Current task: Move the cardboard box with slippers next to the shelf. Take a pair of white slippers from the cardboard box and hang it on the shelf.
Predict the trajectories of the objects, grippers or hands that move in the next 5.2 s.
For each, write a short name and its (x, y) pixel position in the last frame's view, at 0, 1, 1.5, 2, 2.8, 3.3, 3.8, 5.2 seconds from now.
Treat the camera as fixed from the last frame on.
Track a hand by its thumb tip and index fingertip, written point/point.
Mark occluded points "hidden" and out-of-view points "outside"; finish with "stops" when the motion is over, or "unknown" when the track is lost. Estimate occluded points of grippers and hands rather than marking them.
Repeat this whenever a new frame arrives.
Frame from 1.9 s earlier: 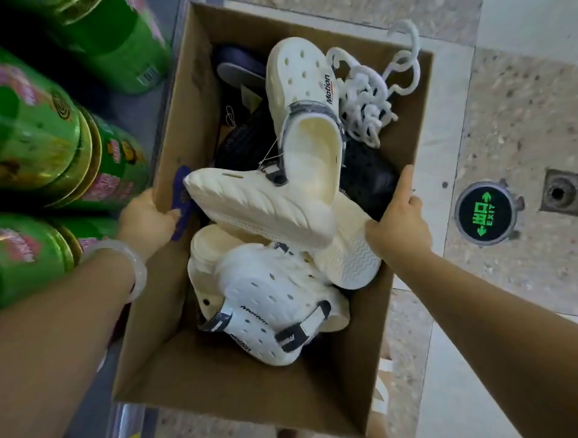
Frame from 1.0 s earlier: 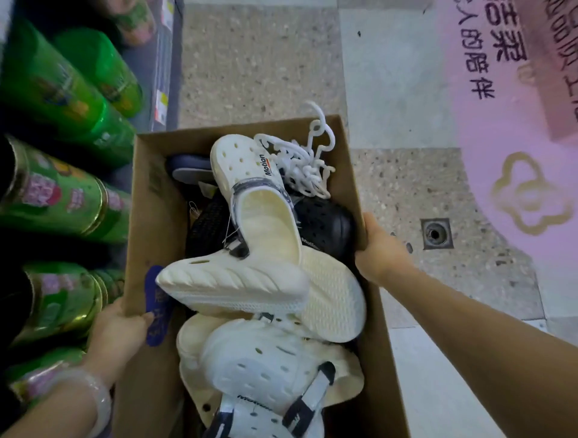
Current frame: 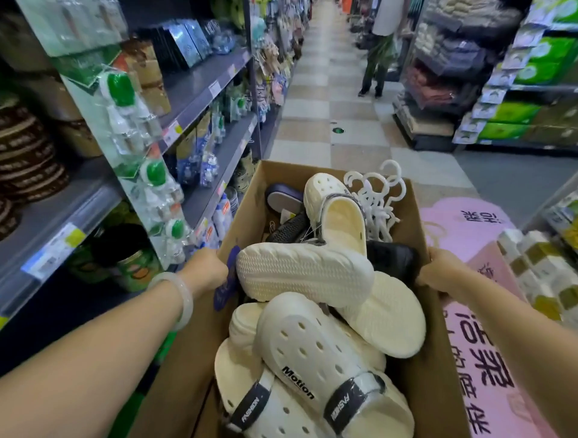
brown cardboard box: (321, 316) (339, 74) (334, 52) (335, 44) (311, 89) (304, 114) stops
white Motion clog slipper: (304, 274) (304, 274) (304, 274) (304, 274) (304, 274) (304, 274) (301, 106) (298, 112)
left hand: (218, 276)/(219, 274) (295, 81)/(296, 76) (305, 49)/(304, 51) (308, 53)/(307, 55) (295, 92)/(294, 93) (286, 115)/(285, 117) (302, 105)/(297, 106) (305, 112)/(296, 114)
right hand: (427, 279)/(418, 266) (377, 71)/(376, 73) unknown

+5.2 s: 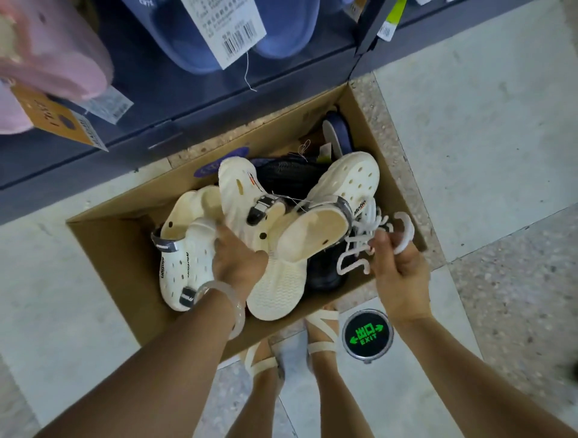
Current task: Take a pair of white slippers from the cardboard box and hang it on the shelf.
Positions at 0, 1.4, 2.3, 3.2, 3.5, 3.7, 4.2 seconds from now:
white Motion clog slipper: (248, 212) (258, 216) (272, 190) (278, 204) (284, 204) (281, 204) (279, 209)
white plastic shoe hanger: (372, 242) (332, 224) (299, 220) (313, 198) (312, 197) (310, 194) (299, 204)
left hand: (257, 253)/(218, 216) (303, 260)/(292, 219) (250, 212)/(242, 169) (253, 210)/(277, 176) (310, 207)/(297, 186) (316, 193)/(292, 184) (300, 208)/(284, 196)
right hand: (375, 229)/(368, 252) (358, 180)/(350, 198) (321, 184)/(316, 201) (327, 147)/(327, 160) (324, 156)/(320, 166) (324, 171)/(319, 163) (348, 205)/(345, 186)

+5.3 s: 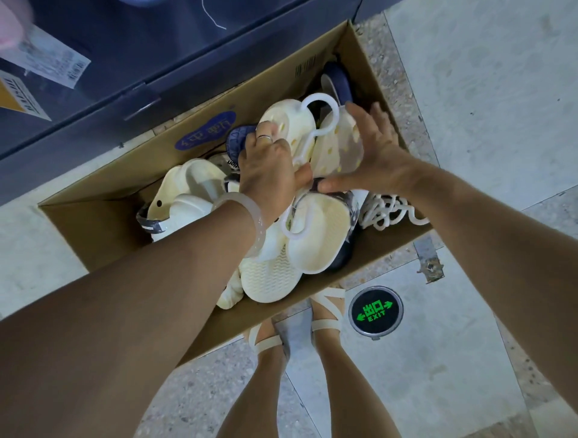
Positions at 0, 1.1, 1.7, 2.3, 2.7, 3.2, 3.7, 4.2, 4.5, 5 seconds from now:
white Motion clog slipper: (275, 172) (276, 172) (269, 187) hidden hidden hidden hidden hidden hidden hidden
white Motion clog slipper: (330, 188) (325, 211) (359, 241) hidden hidden hidden hidden hidden hidden hidden
white plastic shoe hanger: (303, 167) (297, 172) (316, 171) hidden hidden hidden hidden hidden hidden hidden
left hand: (304, 160)/(284, 158) (248, 216)/(268, 146) (235, 192)/(271, 140) unknown
right hand: (314, 190)/(342, 104) (335, 105)/(337, 123) (375, 54)/(353, 94) unknown

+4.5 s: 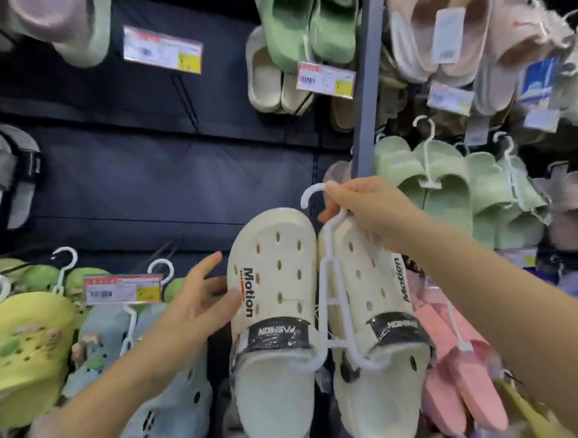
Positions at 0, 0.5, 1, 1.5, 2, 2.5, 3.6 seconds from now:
white Motion clog slipper: (274, 325) (265, 192) (283, 160) (279, 184) (291, 177) (280, 183) (271, 192)
white Motion clog slipper: (375, 330) (339, 227) (330, 185) (326, 195) (330, 187) (317, 188) (305, 196)
white plastic shoe hanger: (332, 289) (317, 174) (311, 150) (305, 161) (320, 160) (303, 165) (294, 178)
left hand: (242, 283)/(229, 247) (235, 162)/(247, 186) (270, 169)/(275, 170) (277, 189)/(276, 188) (296, 178)/(275, 149) (283, 180)/(277, 170) (281, 296)/(269, 251)
right hand: (324, 183)/(327, 212) (335, 108)/(333, 128) (328, 88)/(327, 94) (312, 104)/(307, 122) (304, 226)/(309, 161) (282, 205)/(290, 171) (269, 307)/(278, 249)

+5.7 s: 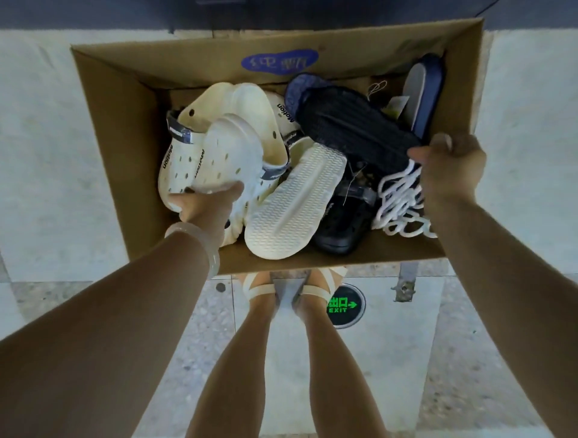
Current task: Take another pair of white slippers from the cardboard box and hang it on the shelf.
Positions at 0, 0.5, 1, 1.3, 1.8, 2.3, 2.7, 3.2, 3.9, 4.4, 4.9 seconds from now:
white Motion clog slipper: (226, 172) (224, 163) (222, 153) (226, 150) (242, 137) (236, 129) (276, 135) (287, 133) (280, 138) stops
white Motion clog slipper: (296, 199) (297, 196) (298, 193) (297, 183) (319, 133) (342, 146) (330, 176) stops
white plastic shoe hanger: (402, 185) (311, 167) (300, 164) (300, 140) (342, 66) (373, 16) (398, 106) (385, 124) (298, 122) stops
right hand: (446, 138)/(429, 140) (276, 260)/(261, 202) (261, 253)/(246, 200) (256, 225)/(247, 183) (305, 124)/(323, 68) (336, 105)/(343, 85) (369, 98)/(378, 93) (382, 111)/(378, 107) (301, 244)/(297, 238) (290, 258)/(304, 241) (267, 260)/(284, 229)

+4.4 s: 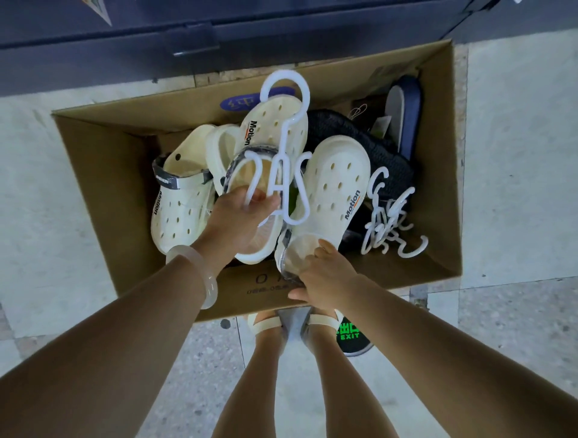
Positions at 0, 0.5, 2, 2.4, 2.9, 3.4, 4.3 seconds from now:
white Motion clog slipper: (264, 176) (266, 175) (262, 170) (264, 175) (263, 171) (267, 171) (244, 212)
white Motion clog slipper: (325, 203) (323, 206) (324, 197) (324, 197) (324, 197) (324, 197) (332, 193)
white plastic shoe hanger: (281, 158) (280, 158) (322, 238) (303, 217) (306, 186) (316, 164) (289, 193)
left hand: (277, 192)/(274, 201) (274, 192)/(272, 199) (280, 219)/(256, 194) (262, 205)/(280, 194) (284, 215)/(269, 225) (289, 196)/(288, 209) (260, 201)/(239, 240)
right hand: (288, 294)/(302, 272) (262, 302)/(279, 264) (332, 223)/(322, 222) (310, 199)/(301, 194) (322, 169)/(314, 158) (329, 153)/(328, 146) (355, 215)/(367, 159)

